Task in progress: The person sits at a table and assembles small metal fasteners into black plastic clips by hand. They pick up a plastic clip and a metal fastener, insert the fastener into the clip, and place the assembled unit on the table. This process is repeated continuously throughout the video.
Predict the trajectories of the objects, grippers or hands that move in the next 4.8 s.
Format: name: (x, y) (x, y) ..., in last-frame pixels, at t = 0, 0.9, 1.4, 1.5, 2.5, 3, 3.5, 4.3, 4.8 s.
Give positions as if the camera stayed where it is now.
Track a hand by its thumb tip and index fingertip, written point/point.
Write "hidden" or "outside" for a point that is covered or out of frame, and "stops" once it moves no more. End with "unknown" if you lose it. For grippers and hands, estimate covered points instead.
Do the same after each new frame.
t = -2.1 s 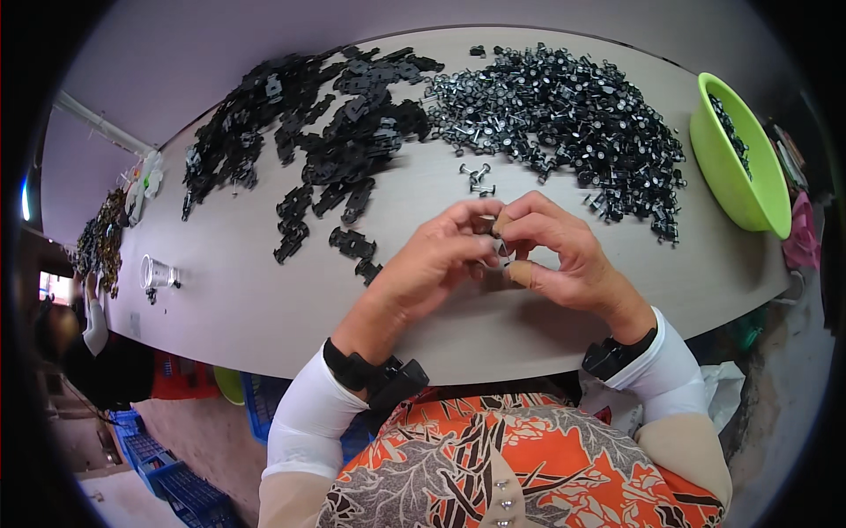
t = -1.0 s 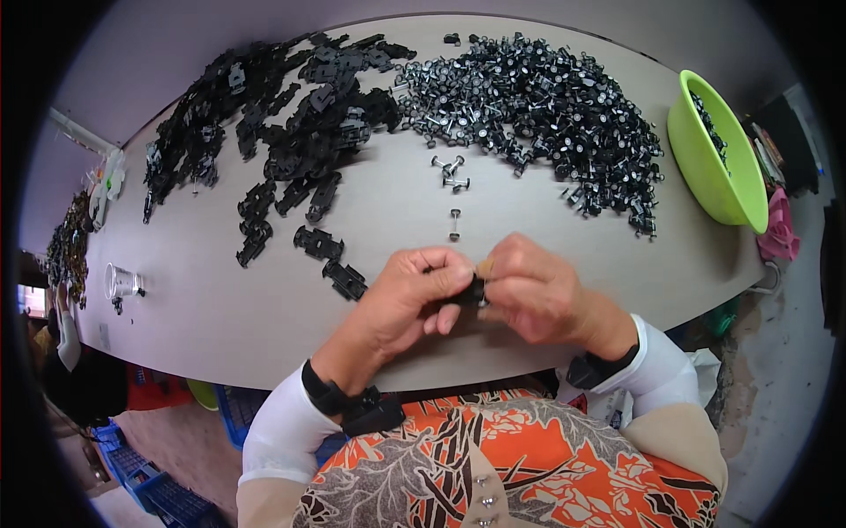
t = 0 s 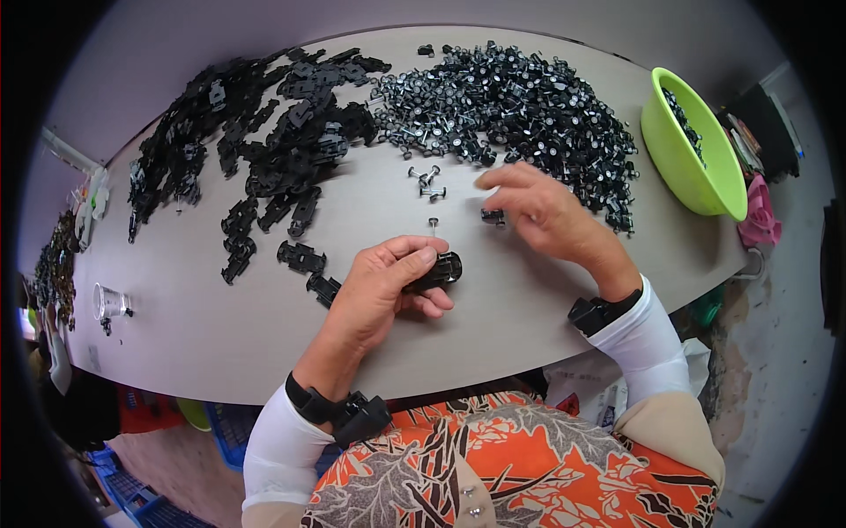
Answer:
black plastic clip: (434, 272) (447, 263) (430, 266) (431, 266) (425, 284) (395, 341) hidden hidden hidden
black plastic clip: (324, 289) (324, 289) (324, 289) (324, 289) (324, 289) (324, 289) (324, 289) (425, 235) (425, 248)
metal axle fastener with black ends: (451, 267) (470, 260) hidden hidden hidden hidden hidden hidden hidden
metal axle fastener with black ends: (493, 216) (505, 231) (438, 265) (439, 265) (449, 285) (418, 339) hidden hidden hidden
metal axle fastener with black ends: (434, 230) (434, 230) (434, 230) (434, 230) (434, 230) (434, 230) (437, 233) (458, 228) (446, 242)
left hand: (430, 247)/(444, 249) (425, 242)/(452, 249) (416, 239)/(433, 258) (415, 239)/(434, 259) (418, 269)/(391, 278) (390, 334)/(364, 340) (251, 387)/(249, 386) (431, 222)/(426, 224) (431, 226)/(428, 240)
right hand: (512, 207)/(494, 204) (519, 236)/(512, 231) (462, 270)/(451, 268) (462, 270)/(450, 268) (472, 283)/(459, 243) (437, 344)/(411, 306) (443, 241)/(438, 228) (466, 240)/(455, 216) (456, 259)/(442, 218)

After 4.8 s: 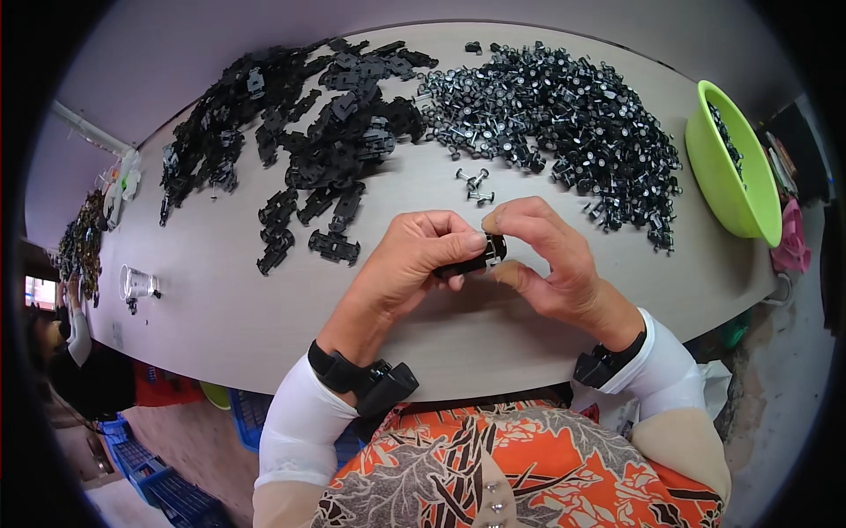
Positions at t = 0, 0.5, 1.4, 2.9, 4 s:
black plastic clip: (473, 257) (480, 290) (481, 262) (453, 314) hidden
metal axle fastener with black ends: (493, 251) (498, 281) (495, 256) hidden hidden
left hand: (478, 232)/(473, 246) (485, 263)/(472, 274) (478, 233)/(486, 241) (467, 311)/(439, 305) (332, 255)/(334, 238)
right hand: (500, 267)/(492, 226) (490, 293)/(492, 264) (541, 167)/(539, 160) (485, 317)/(463, 306) (523, 252)/(515, 233)

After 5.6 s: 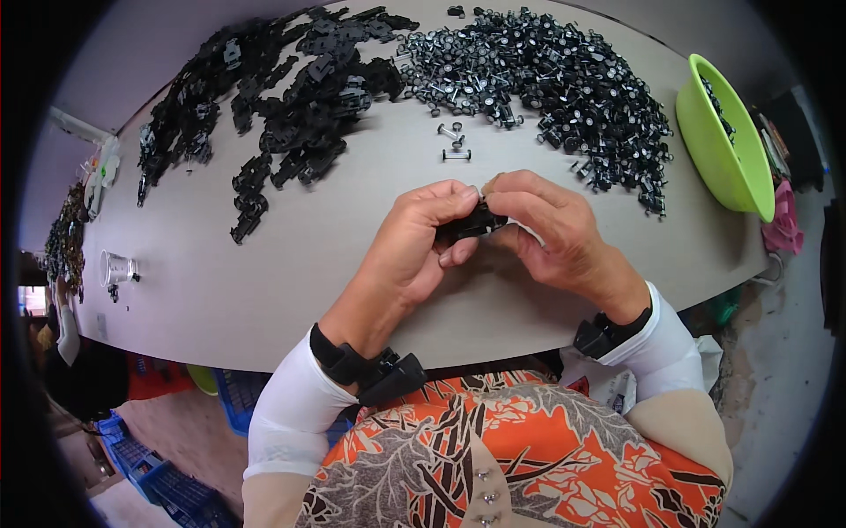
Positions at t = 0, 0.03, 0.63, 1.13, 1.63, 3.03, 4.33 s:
black plastic clip: (471, 223) (472, 225) (473, 214) (475, 215) (448, 208) (441, 249) hidden
metal axle fastener with black ends: (488, 216) (489, 218) (492, 216) (494, 212) (464, 207) hidden hidden
metal axle fastener with black ends: hidden hidden (503, 114) (546, 190) (503, 213) hidden hidden
left hand: (468, 186)/(472, 207) (468, 188)/(471, 207) (476, 212)/(476, 201) (462, 189)/(475, 203) (437, 189)/(446, 193) (460, 256)/(442, 253) (325, 168)/(317, 164)
right hand: (493, 232)/(488, 204) (491, 234)/(486, 206) (510, 126)/(505, 104) (538, 189)/(526, 183) (528, 212)/(506, 191) (461, 277)/(453, 260) (468, 173)/(476, 166)

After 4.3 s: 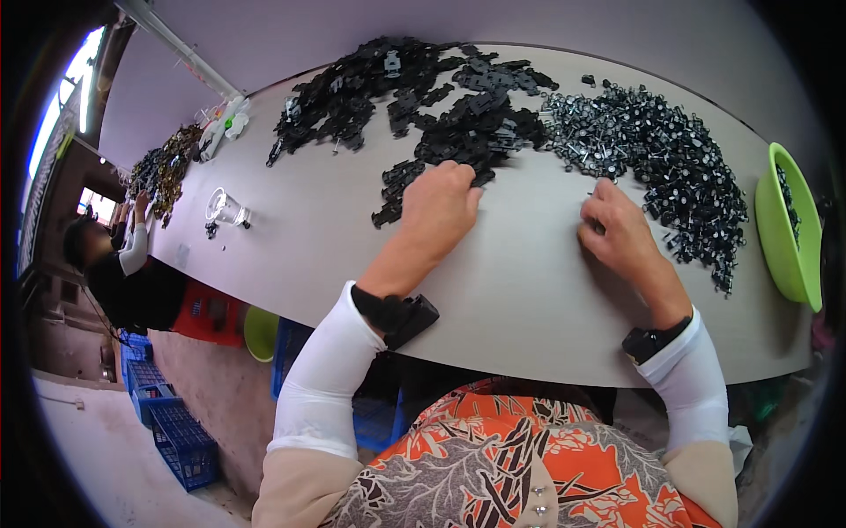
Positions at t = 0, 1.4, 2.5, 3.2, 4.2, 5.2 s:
black plastic clip: (476, 178) (558, 249) (595, 261) (572, 252) (581, 273) (465, 317)
metal axle fastener with black ends: hidden hidden hidden (624, 209) (584, 275) hidden
left hand: (472, 189)/(465, 184) (553, 251)/(552, 239) (588, 245)/(589, 260) (568, 238)/(569, 244) (570, 252)/(584, 266) (458, 318)/(437, 319)
right hand: (585, 226)/(592, 222) (593, 265)/(589, 235) (595, 279)/(606, 246) (627, 212)/(628, 202) (597, 283)/(594, 279) (628, 235)/(625, 213)

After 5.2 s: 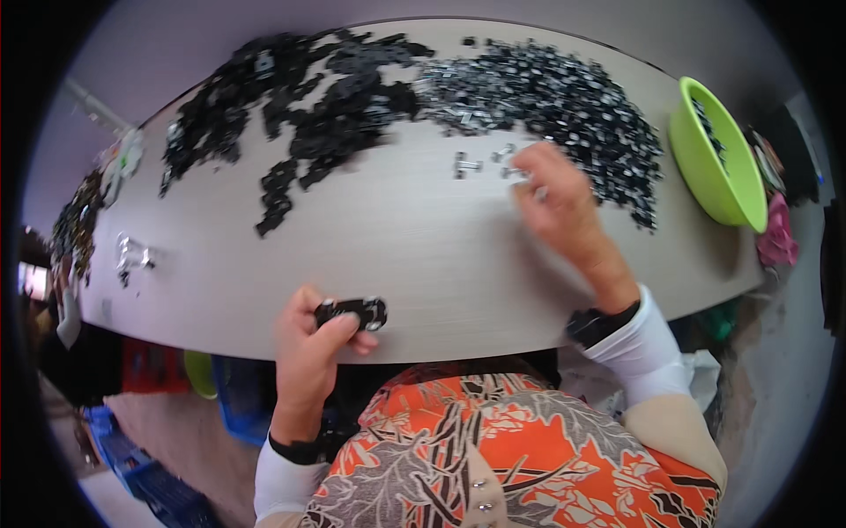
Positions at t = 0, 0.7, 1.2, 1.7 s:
black plastic clip: (272, 216) (272, 216) (362, 209) (473, 222)
metal axle fastener with black ends: (516, 172) (522, 171) (512, 196) (512, 193)
left hand: (353, 314)/(333, 320) (260, 234)/(250, 237) (360, 228)/(348, 217) (472, 226)/(465, 210)
right hand: (525, 189)/(515, 166) (526, 172)/(524, 165) (519, 209)/(508, 185) (524, 197)/(515, 182)

